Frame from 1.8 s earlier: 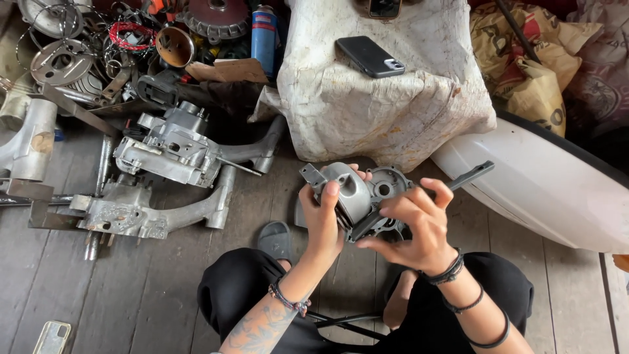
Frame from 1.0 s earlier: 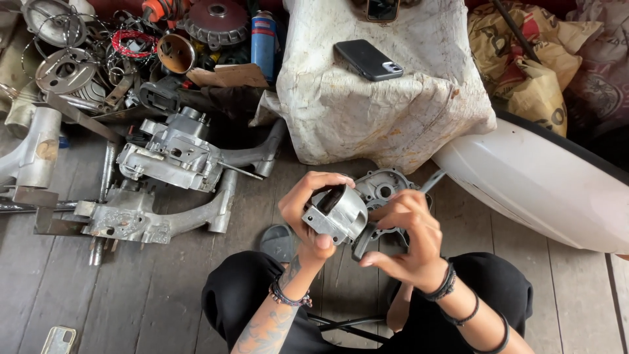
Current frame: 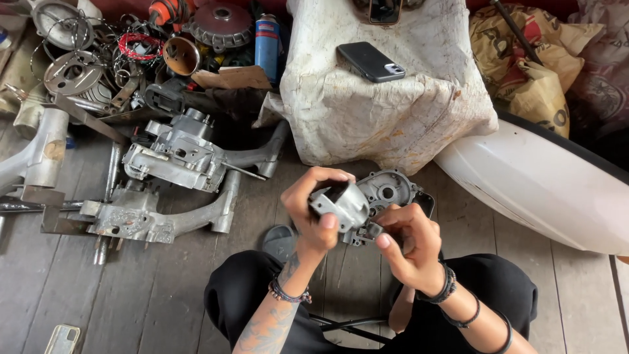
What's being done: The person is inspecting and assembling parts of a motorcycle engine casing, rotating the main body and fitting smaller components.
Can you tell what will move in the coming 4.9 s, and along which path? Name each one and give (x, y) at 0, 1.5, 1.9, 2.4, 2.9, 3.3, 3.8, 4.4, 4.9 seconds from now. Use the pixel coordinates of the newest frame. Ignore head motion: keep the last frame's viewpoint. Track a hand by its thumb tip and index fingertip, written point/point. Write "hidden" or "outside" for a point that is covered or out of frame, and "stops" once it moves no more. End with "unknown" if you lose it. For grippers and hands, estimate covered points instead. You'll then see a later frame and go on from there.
silver gear selector housing with round plate: (341, 205) (358, 189) (356, 189) (352, 188) (355, 186) (350, 186) (352, 187) stops
long dark grey metal lever: (375, 230) (381, 211) (381, 212) (379, 208) (374, 205) (373, 204) (377, 207) (406, 179) (400, 190)
left hand: (336, 220)/(347, 185) (372, 202)/(351, 169) (380, 201)/(349, 173) (377, 197)/(346, 172) (373, 191)/(354, 171) (361, 189)/(356, 172) (377, 193)/(355, 171) (365, 179)/(352, 165) (357, 178)/(352, 168)
right hand: (380, 233)/(379, 225) (382, 214)/(388, 213) (381, 212)/(385, 215) (380, 209)/(384, 212) (375, 210)/(379, 211) (376, 209)/(389, 212) (380, 209)/(389, 212) (413, 182)/(411, 187) (401, 196)/(399, 188)

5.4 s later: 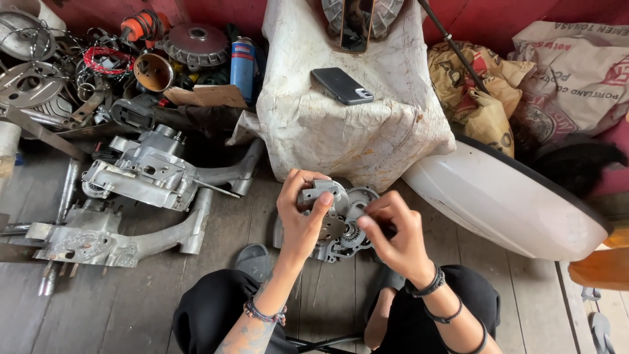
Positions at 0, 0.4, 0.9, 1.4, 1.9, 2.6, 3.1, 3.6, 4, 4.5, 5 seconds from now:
silver gear selector housing with round plate: (326, 205) (334, 208) (345, 220) (321, 199) (323, 201) (326, 200) (322, 215) (315, 208) (303, 209) (318, 211) (299, 204)
long dark grey metal lever: (383, 226) (375, 199) (375, 197) (354, 212) (360, 210) (363, 208) (377, 197) (349, 225) (366, 215) (356, 232) (343, 253)
left hand: (331, 191)/(326, 183) (336, 193)/(337, 188) (352, 196)/(349, 191) (343, 195)/(327, 183) (347, 200)/(327, 187) (349, 202)/(332, 188) (307, 183)/(329, 187) (304, 188)/(318, 181) (263, 169)/(310, 174) (311, 196)/(328, 184) (259, 172)/(306, 178)
right hand: (359, 216)/(365, 211) (358, 213)/(375, 195) (377, 203)/(380, 190) (356, 213)/(362, 211) (356, 214)/(360, 207) (356, 218)/(357, 203) (384, 207)/(383, 192) (356, 228)/(352, 221) (368, 227)/(366, 220) (348, 235)/(351, 231) (324, 258)/(333, 254)

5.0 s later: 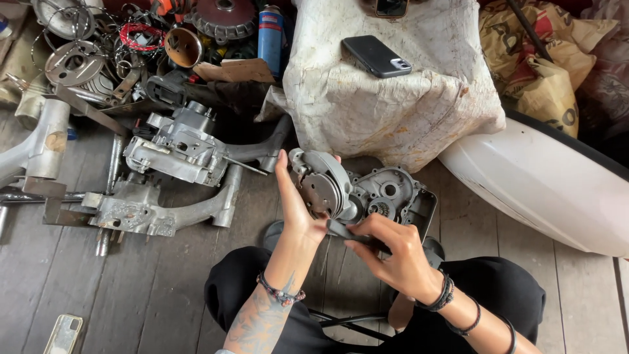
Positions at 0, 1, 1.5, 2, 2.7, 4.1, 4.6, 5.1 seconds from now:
silver gear selector housing with round plate: (323, 186) (351, 195) (347, 191) (347, 194) (330, 189) (326, 194) (331, 197) (333, 206)
long dark grey metal lever: (369, 239) (438, 200) (438, 195) (434, 187) (371, 251) (363, 249) (402, 219) (402, 227)
left hand: (282, 152)/(331, 158) (338, 160)/(367, 173) (328, 155)/(360, 170) (330, 159)/(355, 165) (314, 170)/(318, 157) (302, 177)/(304, 164) (321, 199)/(319, 170) (341, 220)/(326, 189)
right hand: (348, 242)/(358, 239) (371, 230)/(389, 212) (378, 219)/(397, 205) (405, 208)/(413, 183) (361, 226)/(376, 227) (364, 222)/(366, 223) (404, 220)/(407, 213) (389, 228)/(391, 218)

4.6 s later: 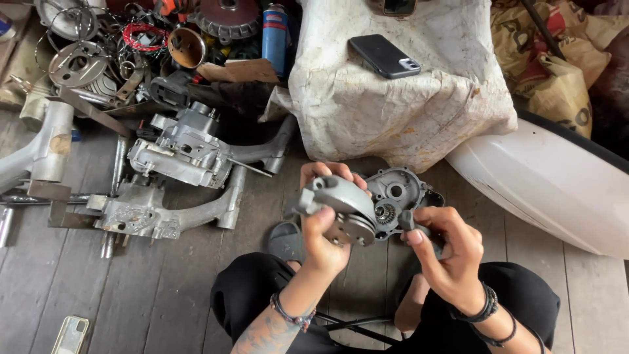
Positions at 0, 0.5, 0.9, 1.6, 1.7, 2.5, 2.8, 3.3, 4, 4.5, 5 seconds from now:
silver gear selector housing with round plate: (340, 207) (343, 219) (347, 223) (376, 232) (377, 229) (354, 208) (331, 200) (347, 204) (344, 197) (382, 218) (378, 223)
long dark grey metal lever: (413, 228) (412, 237) (412, 237) (428, 241) (428, 240) (415, 234) (405, 246) (439, 209) (436, 208) (431, 240) (426, 243)
left hand: (330, 211)/(328, 179) (353, 234)/(336, 200) (362, 239)/(343, 204) (400, 246)/(390, 210) (400, 245)/(392, 209) (352, 224)/(355, 186) (287, 176)/(324, 168) (320, 164)/(342, 172) (317, 174)/(336, 173) (357, 205)/(366, 183) (355, 201)/(367, 198)
right hand: (415, 230)/(417, 222) (399, 238)/(401, 227) (400, 239)/(404, 226) (414, 243)/(422, 232) (416, 240)/(422, 230) (403, 229)/(403, 224) (378, 244)/(380, 238) (418, 214)/(392, 219) (410, 234)/(417, 191) (392, 269)/(404, 206) (384, 272)/(400, 214)

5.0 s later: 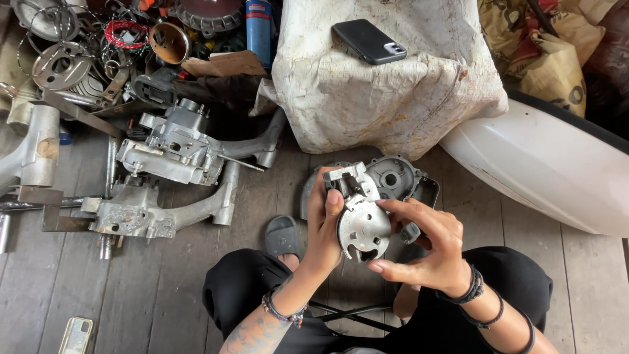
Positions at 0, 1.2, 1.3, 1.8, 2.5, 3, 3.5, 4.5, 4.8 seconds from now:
silver gear selector housing with round plate: (360, 214) (353, 240) (352, 237) (350, 224) (350, 224) (350, 225) (351, 230) (315, 219) (316, 220)
long dark grey metal lever: (410, 232) (413, 266) (408, 267) (392, 237) (392, 238) (392, 240) (397, 244) (385, 242) (383, 243)
left hand: (333, 194)/(349, 189) (325, 209)/(354, 201) (327, 202)/(351, 202) (327, 181)/(349, 178) (327, 199)/(349, 166) (333, 202)/(348, 172) (339, 218)/(357, 168) (308, 206)/(303, 173) (305, 209)/(303, 170)
right hand: (368, 263)/(383, 204) (372, 277)/(383, 224) (374, 276)/(377, 224) (357, 269)/(368, 210) (358, 275)/(371, 213) (358, 274)/(372, 214) (363, 279)/(376, 218) (362, 258)/(374, 241) (359, 258)/(367, 243)

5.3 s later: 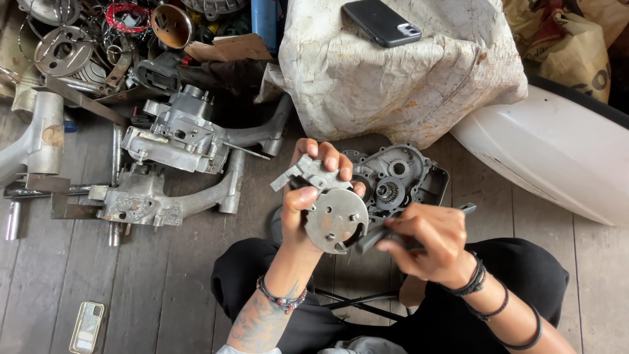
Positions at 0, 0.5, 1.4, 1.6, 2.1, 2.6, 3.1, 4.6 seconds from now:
silver gear selector housing with round plate: (329, 205) (332, 183) (342, 199) (345, 202) (342, 189) (313, 186) (330, 192) (331, 205)
long dark grey metal lever: (408, 228) (367, 221) (404, 210) (399, 208) (394, 208) (404, 238) (402, 236) (413, 254)
left hand: (312, 191)/(312, 155) (314, 158)/(318, 156) (370, 207)/(327, 184) (362, 208)/(332, 193) (354, 178)/(331, 172) (285, 165)/(285, 160) (315, 185)/(308, 177) (297, 195)/(305, 180)
right hand: (379, 242)/(388, 231) (376, 221)/(369, 212) (389, 210)/(395, 207) (382, 209)/(386, 209) (380, 204)/(386, 218) (380, 250)/(384, 209) (357, 254)/(374, 211) (373, 254)/(391, 224)

